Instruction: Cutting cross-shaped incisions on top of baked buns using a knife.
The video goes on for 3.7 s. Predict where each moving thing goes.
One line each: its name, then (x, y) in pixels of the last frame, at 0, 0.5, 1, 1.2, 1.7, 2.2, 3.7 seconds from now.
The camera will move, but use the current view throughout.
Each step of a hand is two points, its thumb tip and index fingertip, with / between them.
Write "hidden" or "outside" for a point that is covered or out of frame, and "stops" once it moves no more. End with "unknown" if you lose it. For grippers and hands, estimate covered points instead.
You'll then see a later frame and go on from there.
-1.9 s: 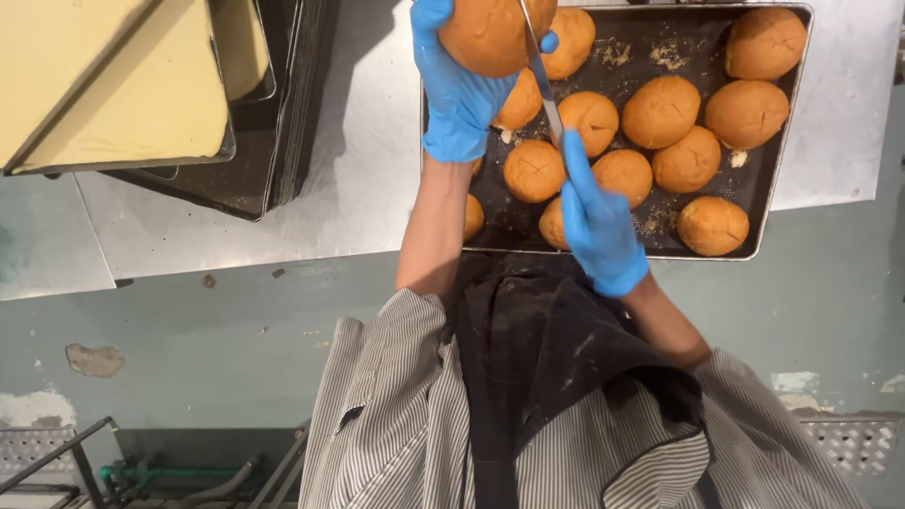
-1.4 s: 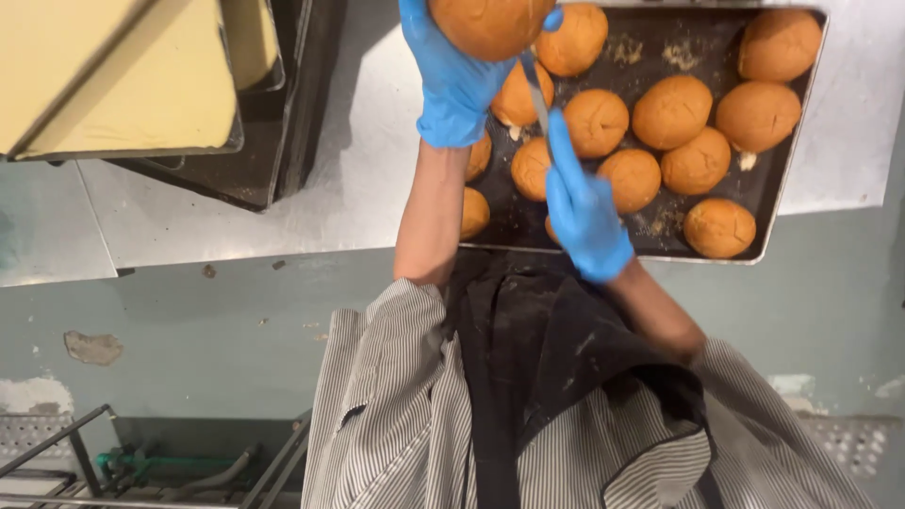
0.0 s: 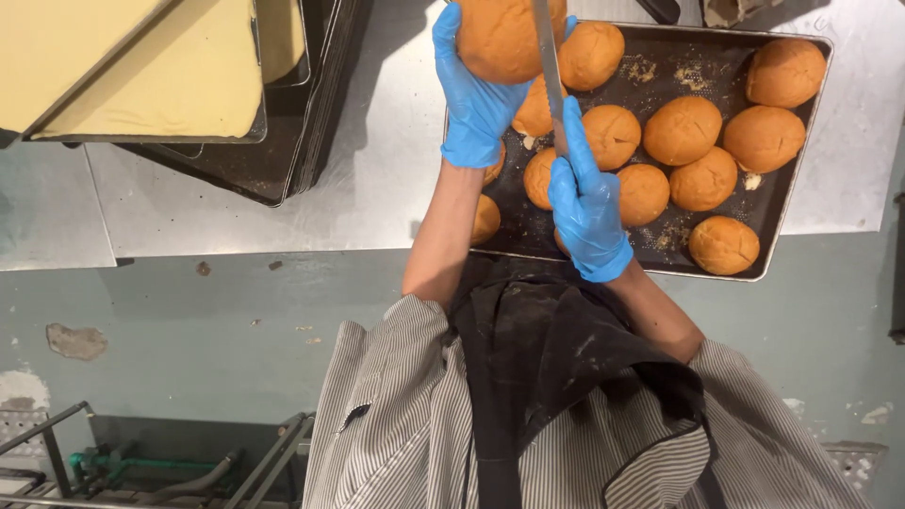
long serrated knife: (549, 64) (546, 84) (540, 100) (540, 80) (522, 89) (605, 126) (573, 75)
golden baked bun: (509, 31) (499, 25) (495, 21) (502, 21) (480, 5) outside (517, 23)
left hand: (452, 20)/outside (445, 10)/outside (444, 4)/outside outside outside outside (463, 3)/outside
right hand: (562, 164)/(574, 103) (558, 186)/(559, 155) (559, 205)/(570, 154) (548, 170)/(559, 114) (546, 194)/(552, 141) (661, 267)/(662, 228) (578, 183)/(593, 121)

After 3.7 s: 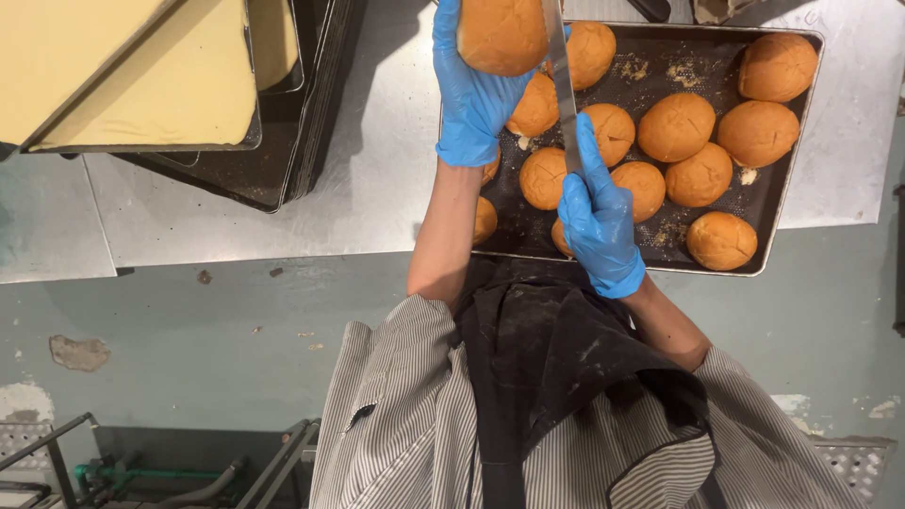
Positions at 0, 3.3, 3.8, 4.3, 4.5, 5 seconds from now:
long serrated knife: (561, 78) (788, 220) (840, 202) (767, 161) (720, 153) (618, 114)
golden baked bun: (505, 28) (641, 60) (705, 76) stops
golden baked bun: (588, 54) (588, 54) (588, 54) (584, 88) (584, 78) (581, 86)
left hand: (451, 9)/outside (604, 36)/(621, 39) (669, 78)/(640, 82) (583, 89)/(564, 65) (546, 71)/(562, 49) (512, 52)/(571, 29)
right hand: (570, 184)/(584, 122) (791, 389)/(810, 337) (833, 349)/(853, 299) (762, 301)/(781, 251) (708, 281)/(731, 229) (616, 201)/(637, 144)

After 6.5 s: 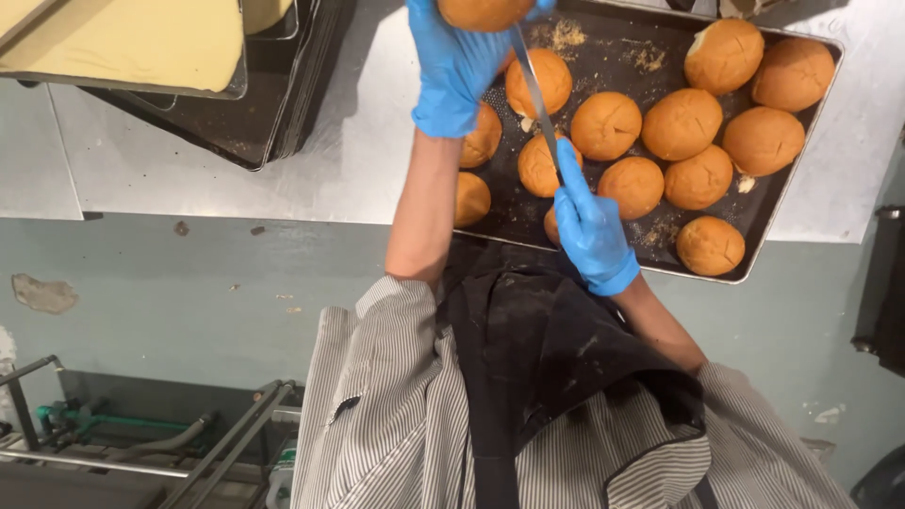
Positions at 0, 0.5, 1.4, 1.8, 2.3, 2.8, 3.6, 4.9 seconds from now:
long serrated knife: (532, 85) (521, 88) (569, 57) (564, 55) (550, 64) (539, 61) (539, 111) (569, 73)
golden baked bun: (484, 4) outside (525, 25) (531, 21) (512, 13) (493, 3) outside (526, 22)
left hand: outside outside (472, 1)/outside (479, 3)/outside outside outside outside outside
right hand: (561, 195)/(565, 143) (611, 249)/(608, 203) (569, 146)/(585, 80) (563, 145)/(576, 91) (557, 168)/(562, 126) (553, 156)/(563, 101) (631, 270)/(628, 230) (575, 187)/(591, 132)

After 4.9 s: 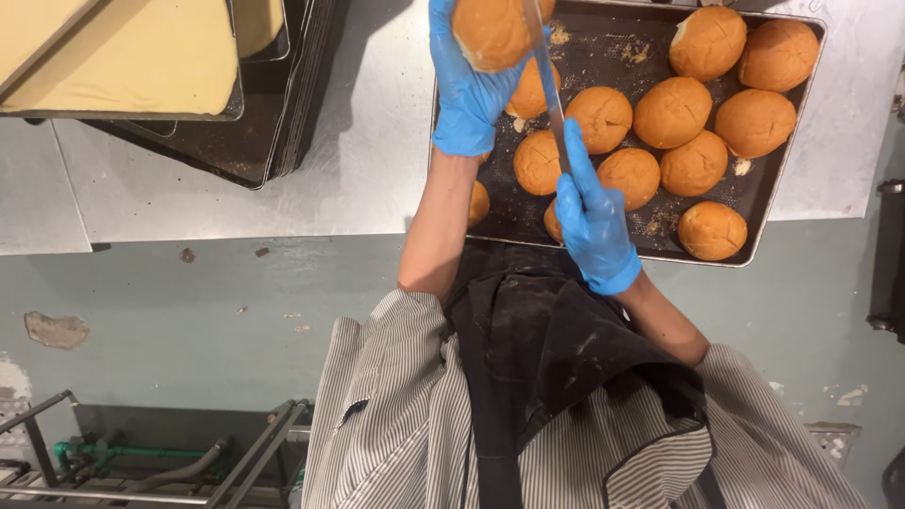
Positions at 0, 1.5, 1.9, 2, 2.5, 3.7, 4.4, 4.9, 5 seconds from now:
long serrated knife: (546, 71) (513, 55) (521, 65) (538, 76) (618, 153) (658, 103) (561, 71) (533, 75) (530, 85)
golden baked bun: (499, 23) (463, 21) (479, 14) (488, 10) hidden (614, 51) stops
golden baked bun: (530, 88) (530, 88) (530, 88) (530, 88) (530, 88) (501, 69) (533, 29) (489, 5) (487, 14)
right hand: (562, 183)/(573, 127) (534, 148)/(538, 86) (542, 157)/(546, 100) (556, 178)/(565, 123) (670, 306)/(676, 263) (656, 239)/(676, 195) (565, 171)/(581, 117) (551, 184)/(563, 131) (555, 208)/(563, 160)

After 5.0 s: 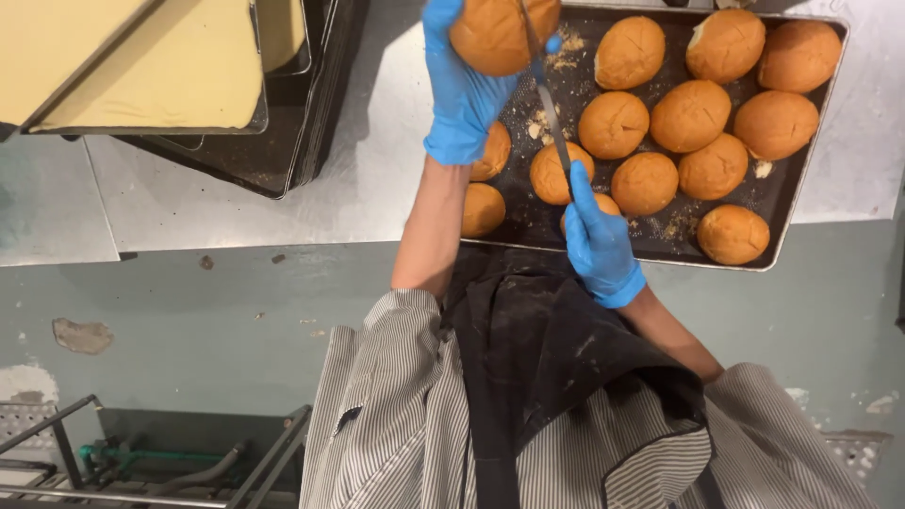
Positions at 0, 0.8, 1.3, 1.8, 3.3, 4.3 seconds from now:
long serrated knife: (544, 92) (519, 97) (573, 144) (553, 42) (538, 79) (616, 155)
golden baked bun: (502, 25) (466, 17) outside (518, 20) (498, 18) (404, 2)
left hand: (437, 3)/outside outside outside (451, 7)/outside (447, 6)/outside outside
right hand: (571, 211)/(578, 164) (554, 198)/(554, 151) (630, 250)/(626, 217) (568, 162)/(582, 99) (555, 179)/(560, 122) (653, 251)/(650, 215)

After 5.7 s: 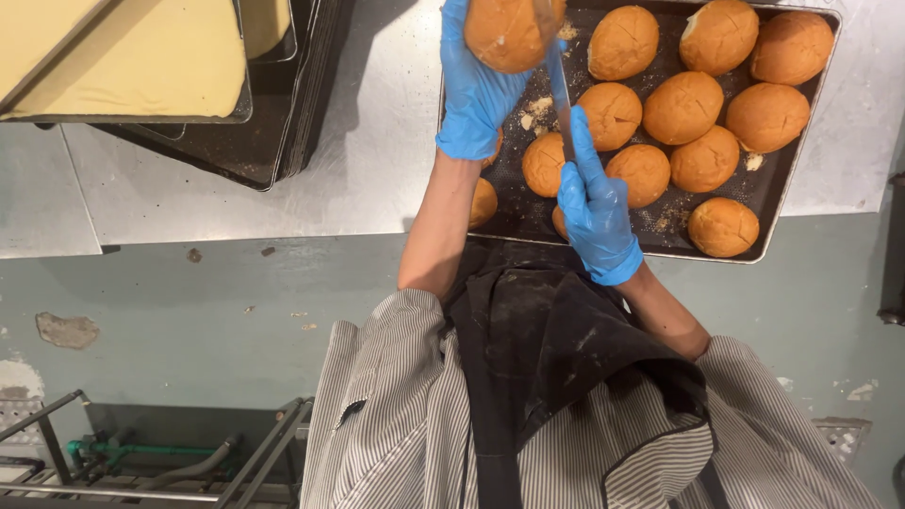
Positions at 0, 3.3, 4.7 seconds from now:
long serrated knife: (556, 68) (724, 124) (587, 79)
golden baked bun: (512, 25) (546, 59) hidden
golden baked bun: hidden (476, 34) (537, 46)
left hand: (458, 6)/outside (488, 37)/(475, 25) (467, 27)/outside
right hand: (569, 171)/(581, 116) (716, 272)/(735, 224) (591, 177)/(611, 118)

